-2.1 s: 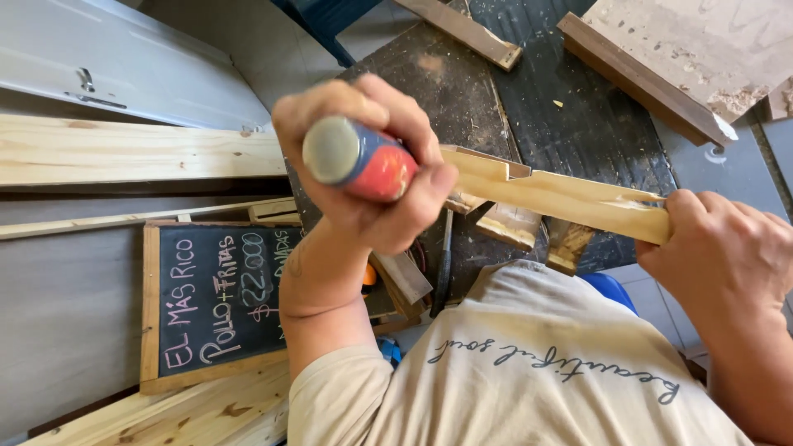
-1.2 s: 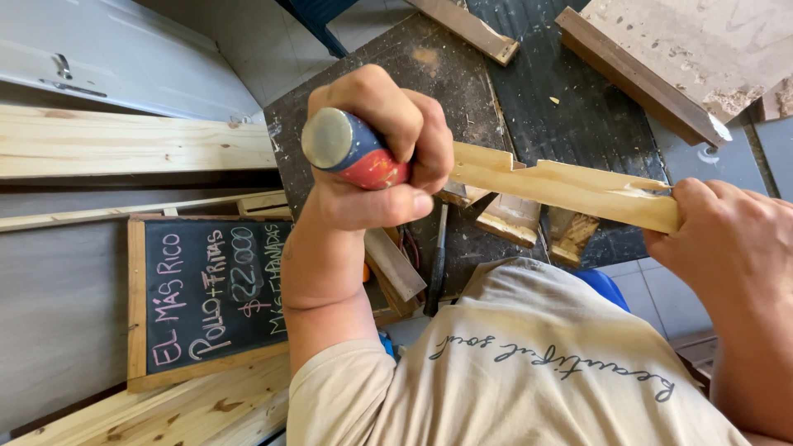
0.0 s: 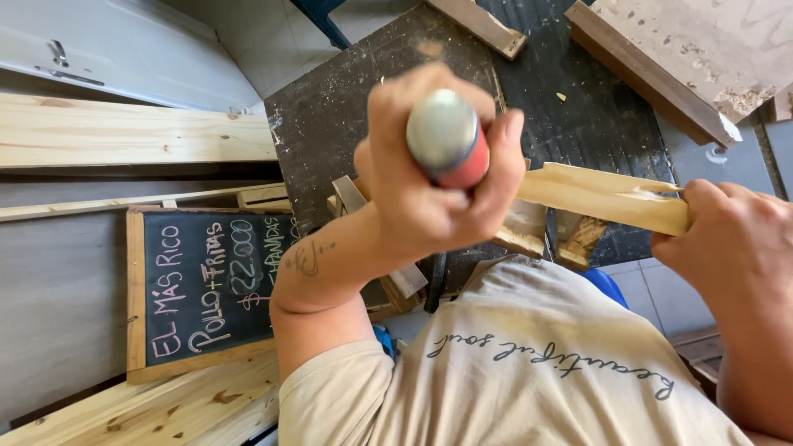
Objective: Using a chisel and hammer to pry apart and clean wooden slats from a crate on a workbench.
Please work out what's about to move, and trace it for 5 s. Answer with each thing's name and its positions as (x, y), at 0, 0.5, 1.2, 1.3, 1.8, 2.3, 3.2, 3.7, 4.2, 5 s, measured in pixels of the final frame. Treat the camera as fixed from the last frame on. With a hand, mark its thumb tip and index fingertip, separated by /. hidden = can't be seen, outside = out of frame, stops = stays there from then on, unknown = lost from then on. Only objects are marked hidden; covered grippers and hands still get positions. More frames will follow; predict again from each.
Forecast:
chisel with red and blue handle: (458, 155) (424, 243) (467, 260) (438, 249) (374, 218) (415, 189) (411, 283) (412, 248) (364, 261) (409, 181)
notched light pine plank: (564, 188) (563, 159) (585, 141) (584, 139) (576, 142) (575, 136) (582, 148) (595, 119) (623, 115) (617, 95)
brown slatted wooden crate: (533, 229) (531, 193) (539, 181) (539, 185) (531, 177) (539, 168) (534, 183) (541, 167) (561, 159) (556, 148)
left hand: (513, 118)/(466, 98) (423, 318)/(373, 331) (477, 314)/(461, 333) (455, 301)/(436, 321) (369, 253)/(335, 271) (442, 213)/(410, 223) (428, 361)/(419, 351) (436, 313)/(417, 310) (350, 321)/(331, 323) (415, 189)/(424, 186)
right hand: (674, 229)/(696, 222) (674, 208)/(699, 200) (697, 196)/(717, 191) (694, 195)/(718, 190) (693, 186)/(721, 182) (696, 203)/(723, 189) (715, 171)/(747, 162) (719, 158)/(755, 149) (728, 147)/(761, 143) (754, 130)/outside

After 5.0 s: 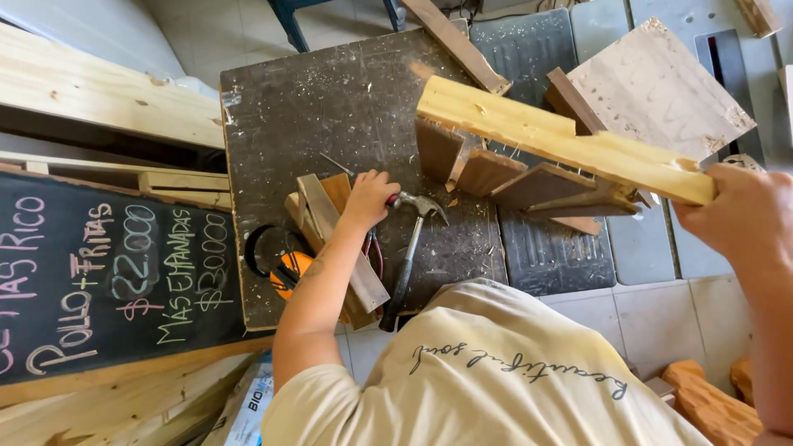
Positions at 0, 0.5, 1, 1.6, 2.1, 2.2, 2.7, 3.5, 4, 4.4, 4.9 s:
chisel with red and blue handle: (378, 192) (367, 170) stops
notched light pine plank: (582, 149) (569, 193) (555, 203) (559, 195) (619, 166) (610, 162) (603, 154) (553, 134) (422, 161) (408, 123) (373, 120)
brown slatted wooden crate: (527, 183) (513, 210) (510, 215) (525, 208) (591, 203) (602, 203) (562, 209) (615, 216) (553, 201) (522, 186) (509, 179)
left hand: (383, 201)/(394, 199) (403, 160)/(385, 140) (433, 175)/(429, 169) (458, 187)/(437, 159) (638, 212)/(654, 160) (630, 204)/(656, 157) (622, 190)/(661, 167) (559, 148)/(573, 131) (457, 164)/(434, 171) (429, 127)/(406, 138) (399, 120)/(379, 133)
right hand: (679, 194)/(706, 197) (665, 231)/(686, 236) (653, 243)/(668, 238) (654, 223)/(682, 223) (653, 210)/(706, 192) (659, 244)/(688, 247) (521, 208)/(545, 177) (569, 226)/(609, 207) (520, 241)/(540, 207) (528, 232)/(542, 200) (527, 216)/(548, 191)

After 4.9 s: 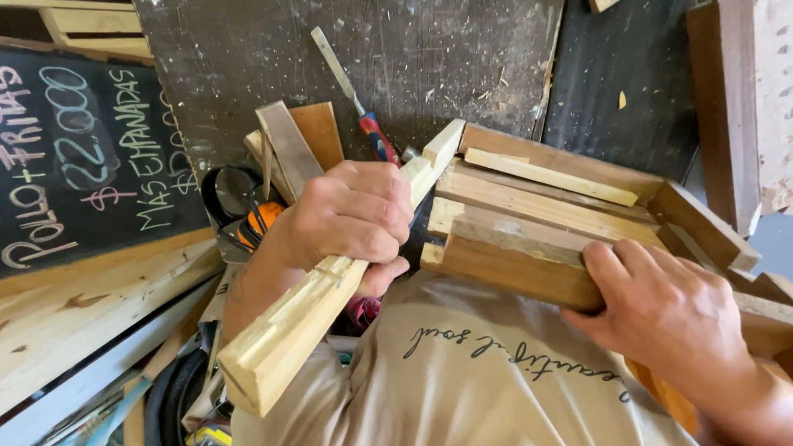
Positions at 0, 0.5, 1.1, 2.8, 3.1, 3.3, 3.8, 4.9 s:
notched light pine plank: (372, 229) (305, 200) (289, 106) hidden hidden (327, 141) (246, 179) (526, 245)
brown slatted wooden crate: (570, 223) (570, 231) (579, 227) (576, 225) (576, 214) (583, 222) (616, 324) (674, 428)
left hand: (420, 248)/(380, 251) (342, 218)/(321, 219) (217, 84)/(222, 99) unknown
right hand: (575, 286)/(621, 281) (581, 298)/(634, 291) (617, 291)/(658, 275) (524, 266)/(541, 243) (505, 295)/(527, 254) (511, 306)/(545, 264) (583, 368)/(638, 324) outside/(725, 394)

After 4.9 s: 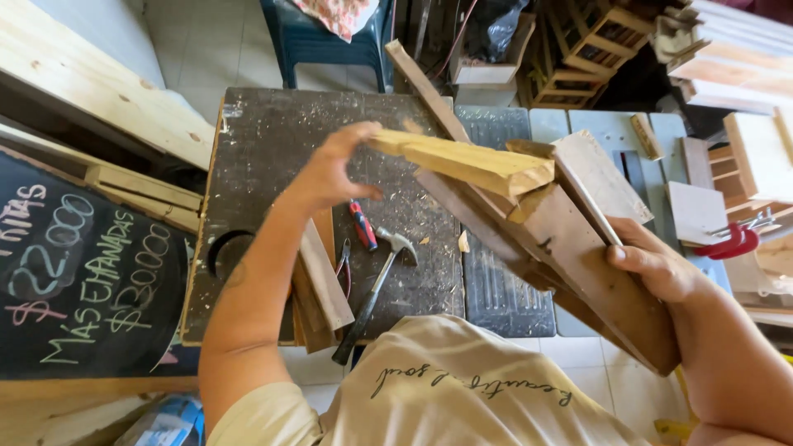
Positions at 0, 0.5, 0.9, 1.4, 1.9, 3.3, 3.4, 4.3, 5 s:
notched light pine plank: (452, 156) (479, 153) (497, 172) (555, 185) (546, 177) (315, 158) (317, 169) (334, 177) (334, 177)
brown slatted wooden crate: (558, 254) (568, 247) (588, 236) (603, 231) (595, 222) (571, 227) (570, 224) (610, 264) (595, 247)
left hand: (379, 192)/(375, 126) (385, 192)/(376, 193) (408, 232)/(407, 228) (496, 251)/(487, 253) (496, 241)/(485, 236) (305, 189)/(285, 184) (308, 196)/(285, 187) (395, 216)/(387, 200) (507, 253)/(505, 231)
right hand: (610, 254)/(570, 234) (644, 213)/(591, 243) (648, 233)/(629, 198) (641, 217)/(664, 187) (610, 213)/(653, 168) (636, 176)/(623, 166) (633, 171)/(630, 167) (685, 297)/(674, 254) (665, 279)/(686, 277)

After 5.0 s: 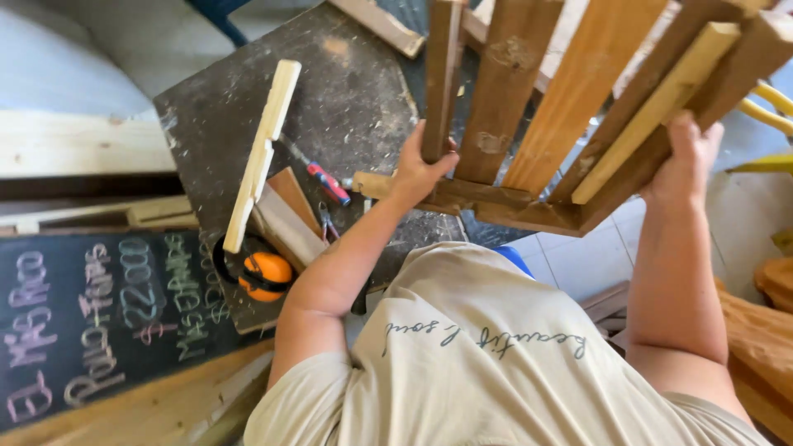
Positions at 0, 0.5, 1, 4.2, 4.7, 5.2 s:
brown slatted wooden crate: (564, 105) (521, 120) (488, 131) (459, 152) stops
small dark red-handled pliers: (327, 223) (327, 223) (327, 223) (327, 223) (312, 230) (352, 237)
left hand: (459, 158)/(448, 133) (349, 230)/(342, 232) (348, 255)/(309, 250) (343, 242)/(324, 242) (319, 241)/(313, 244) (383, 245)/(349, 228)

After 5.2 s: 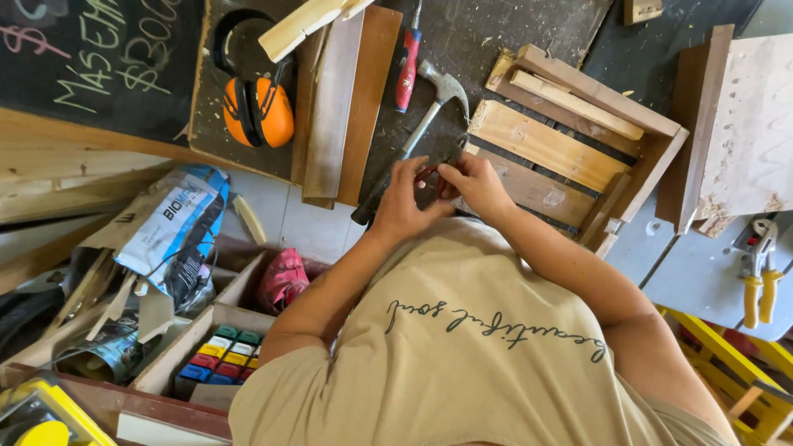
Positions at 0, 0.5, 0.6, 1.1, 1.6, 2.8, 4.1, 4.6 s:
small dark red-handled pliers: (431, 176) (428, 163) (427, 163) (448, 152) (454, 142) (455, 129) (450, 137) (410, 167)
claw hammer with black grip: (409, 142) (411, 143) (410, 142) (413, 125) stops
left hand: (447, 202)/(426, 158) (425, 183)/(413, 179) (428, 178)/(412, 191) (447, 169)/(438, 174) (448, 169)/(444, 163) (434, 142)/(431, 142) (434, 178)/(440, 172) (404, 201)/(415, 192)
right hand: (440, 166)/(443, 174) (453, 104)/(470, 107) (461, 103)/(481, 107) (486, 75)/(489, 79) (499, 157)/(518, 127) (503, 153)/(517, 128) (488, 154)/(500, 129) (446, 151)/(440, 132)

